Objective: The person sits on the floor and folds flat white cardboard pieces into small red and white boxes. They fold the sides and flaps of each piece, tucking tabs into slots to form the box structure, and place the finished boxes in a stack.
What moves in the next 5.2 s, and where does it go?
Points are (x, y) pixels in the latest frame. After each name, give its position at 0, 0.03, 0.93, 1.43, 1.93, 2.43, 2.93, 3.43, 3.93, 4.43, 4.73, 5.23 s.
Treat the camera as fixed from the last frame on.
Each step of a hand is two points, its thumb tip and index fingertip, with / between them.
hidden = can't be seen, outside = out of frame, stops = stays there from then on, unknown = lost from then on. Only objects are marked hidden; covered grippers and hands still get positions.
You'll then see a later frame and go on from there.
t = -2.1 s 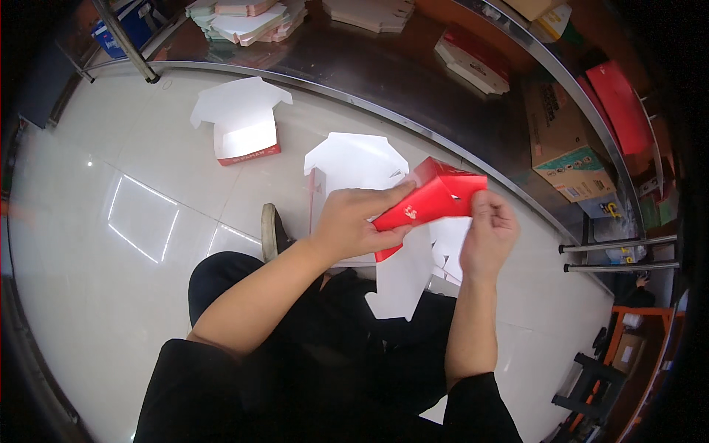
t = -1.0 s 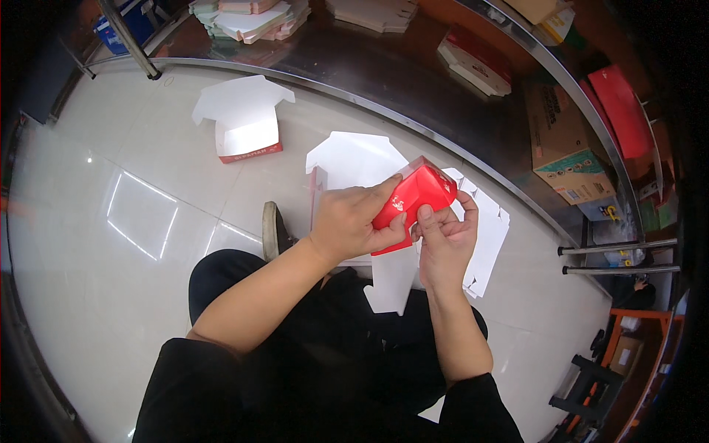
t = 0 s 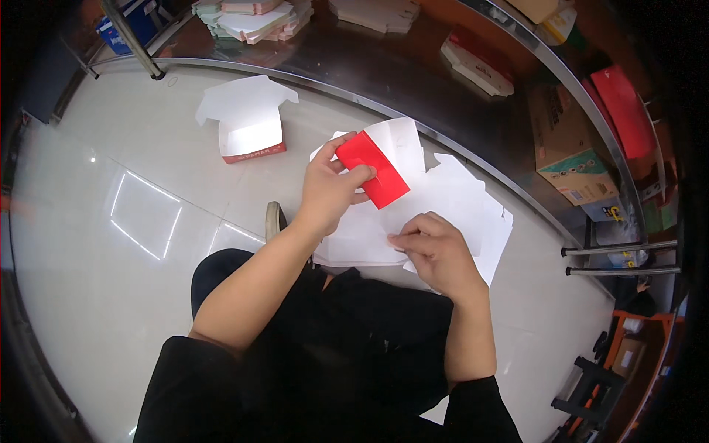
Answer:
red and white cardboard box: (399, 183) (398, 184) (422, 195) (421, 162) (282, 152) (231, 118) (244, 128) stops
red and white cardboard box: (352, 230) (352, 230) (352, 230) (352, 230) (352, 230) (352, 230) (335, 220) (391, 200) (436, 222) (436, 214) (446, 217) (442, 210)
left hand: (371, 171)/(355, 138) (371, 172)/(355, 138) (395, 217)/(416, 169) (408, 203)/(412, 152) (393, 193)/(402, 164) (371, 166)/(374, 145) (368, 169)/(363, 160) (403, 210)/(402, 208) (396, 216)/(392, 216) (389, 202)/(386, 196) (407, 234)/(402, 200) (393, 226)/(394, 188)
right hand: (409, 241)/(399, 236) (408, 242)/(397, 238) (409, 232)/(430, 194) (427, 212)/(430, 205) (338, 197)/(341, 184) (300, 186)/(303, 160) (375, 201)/(379, 197) (413, 226)/(403, 210) (445, 219)/(445, 203) (427, 216)/(439, 203) (455, 210)/(456, 205) (430, 220)/(448, 209)

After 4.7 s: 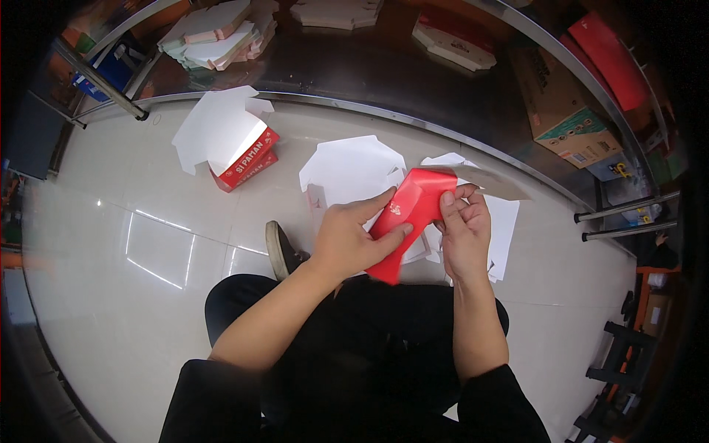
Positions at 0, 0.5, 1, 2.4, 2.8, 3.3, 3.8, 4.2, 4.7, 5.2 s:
red and white cardboard box: (415, 205) (409, 198) (419, 196) (390, 180) (390, 184) (395, 206) (404, 205) (399, 208) (386, 194) (400, 206)
left hand: (401, 225)/(392, 192) (386, 220)/(379, 183) (395, 225)/(391, 166) (367, 198)/(351, 152) (374, 204)/(360, 157) (397, 247)/(368, 144) (390, 223)/(379, 163) (382, 238)/(394, 195) (375, 221)/(379, 178) (387, 229)/(393, 174)
right hand: (445, 194)/(446, 189) (422, 208)/(439, 194) (401, 222)/(416, 208) (401, 218)/(410, 218) (401, 211)/(410, 212) (420, 211)/(443, 172) (447, 196)/(424, 183) (456, 196)/(451, 194) (421, 215)/(442, 193) (401, 220)/(409, 204)

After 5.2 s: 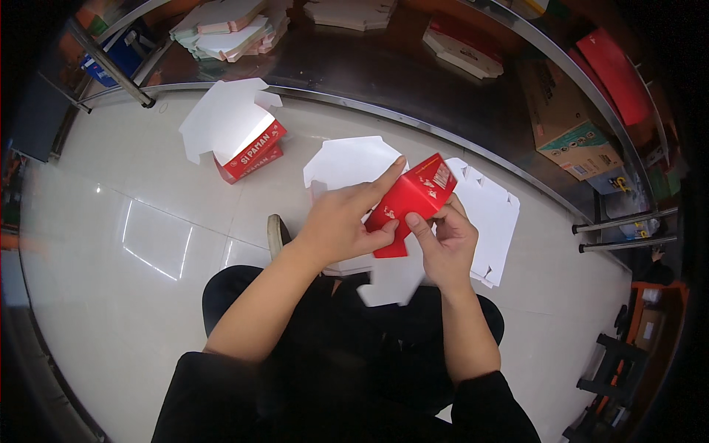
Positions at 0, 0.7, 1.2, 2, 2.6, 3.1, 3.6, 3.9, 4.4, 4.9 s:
red and white cardboard box: (412, 199) (399, 174) (424, 189) (248, 97) (250, 128) (242, 107) (246, 127) (245, 111) (240, 127) (235, 132)
left hand: (392, 226)/(402, 172) (364, 180)/(344, 136) (393, 215)/(405, 171) (365, 204)/(346, 176) (339, 162)/(321, 130) (324, 152)/(309, 123) (320, 144)/(303, 118) (317, 140)/(299, 115) (314, 141)/(297, 116) (309, 140)/(294, 116)
right hand: (407, 218)/(415, 202) (395, 225)/(401, 220) (402, 221)/(416, 213) (294, 123)/(292, 114) (288, 137)/(286, 126) (282, 107)/(276, 101) (263, 140)/(257, 134) (259, 135)/(254, 132) (250, 148)/(250, 144) (246, 155)/(245, 150)

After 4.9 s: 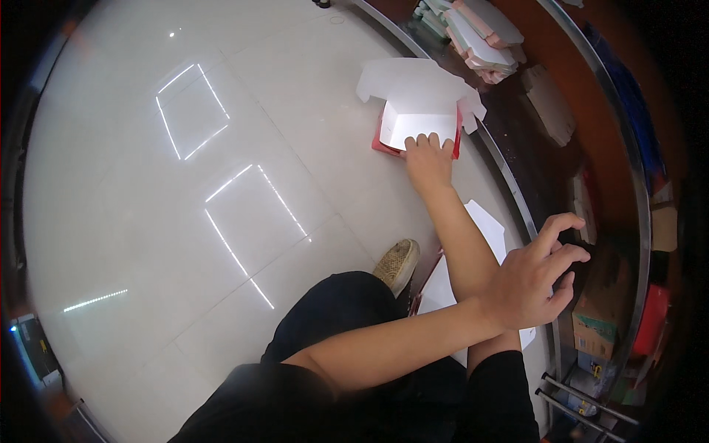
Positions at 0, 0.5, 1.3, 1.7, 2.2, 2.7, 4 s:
red and white cardboard box: (441, 282) (441, 282) (492, 313) (577, 370) (590, 364) (599, 377) (604, 379)
left hand: (566, 280)/(577, 263) (536, 213)/(537, 182) (519, 260)/(516, 240) (504, 315)/(490, 287) (501, 316)/(500, 305) (509, 321)/(507, 310) (507, 334)/(540, 299)
right hand: (413, 154)/(414, 149) (435, 286)/(445, 278) (424, 283)/(431, 285) (516, 316)/(508, 313) (528, 329)/(531, 317) (539, 336)/(535, 329) (537, 338)/(547, 322)

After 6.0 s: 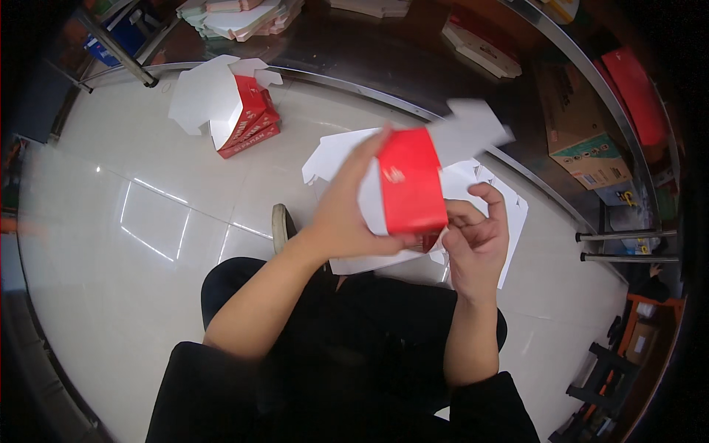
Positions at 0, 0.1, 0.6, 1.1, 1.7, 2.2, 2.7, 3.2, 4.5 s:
red and white cardboard box: (408, 186) (388, 176) (429, 200) (427, 166) (424, 184) (428, 204) (395, 169) (421, 179) (202, 120)
left hand: (404, 228)/(381, 124) (379, 177)/(336, 111) (424, 236)/(415, 166) (401, 215)/(416, 167) (406, 221)/(413, 159) (401, 231)/(414, 161) (370, 173)/(343, 131) (393, 208)/(412, 158) (217, 119)/(185, 100)
right hand: (432, 234)/(462, 194) (416, 252)/(432, 208) (466, 207)/(449, 183) (482, 207)/(477, 200) (436, 206)/(444, 187) (418, 218)/(423, 213) (400, 237)/(406, 232) (406, 225)/(418, 229) (263, 106)/(252, 99)

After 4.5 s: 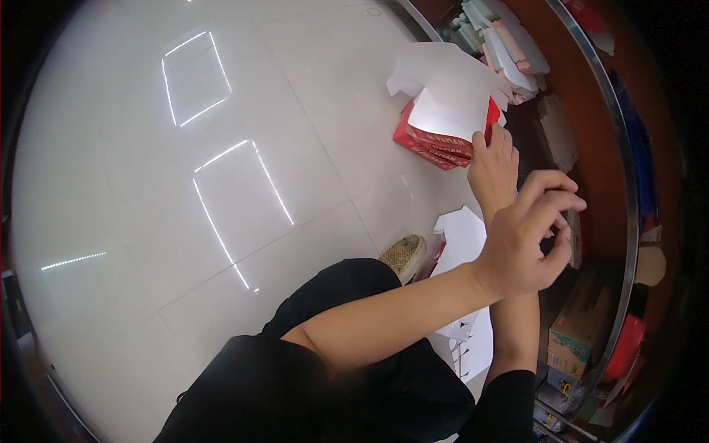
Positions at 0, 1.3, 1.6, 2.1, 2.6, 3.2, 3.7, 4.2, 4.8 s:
red and white cardboard box: (451, 116) (467, 115) stops
red and white cardboard box blank: hidden (504, 338) (506, 340) (507, 342) (505, 353) (519, 349) (519, 345) stops
red and white cardboard box blank: hidden (510, 363) (552, 367) (568, 360) stops
left hand: (560, 234)/(575, 206) (509, 356)/(500, 312) (502, 336)/(512, 285) (513, 331)/(504, 315) (507, 346)/(508, 334) (505, 352)/(509, 331) (503, 351)/(509, 329) (505, 349)/(504, 335) (497, 350)/(499, 336)
right hand: (479, 157)/(480, 143) (525, 339)/(510, 332) (529, 338)/(513, 337) (520, 346)/(508, 344) (509, 353)/(517, 342) (529, 353)/(544, 343) (528, 348)/(535, 335) (527, 343)/(529, 328) (526, 343)/(531, 334)

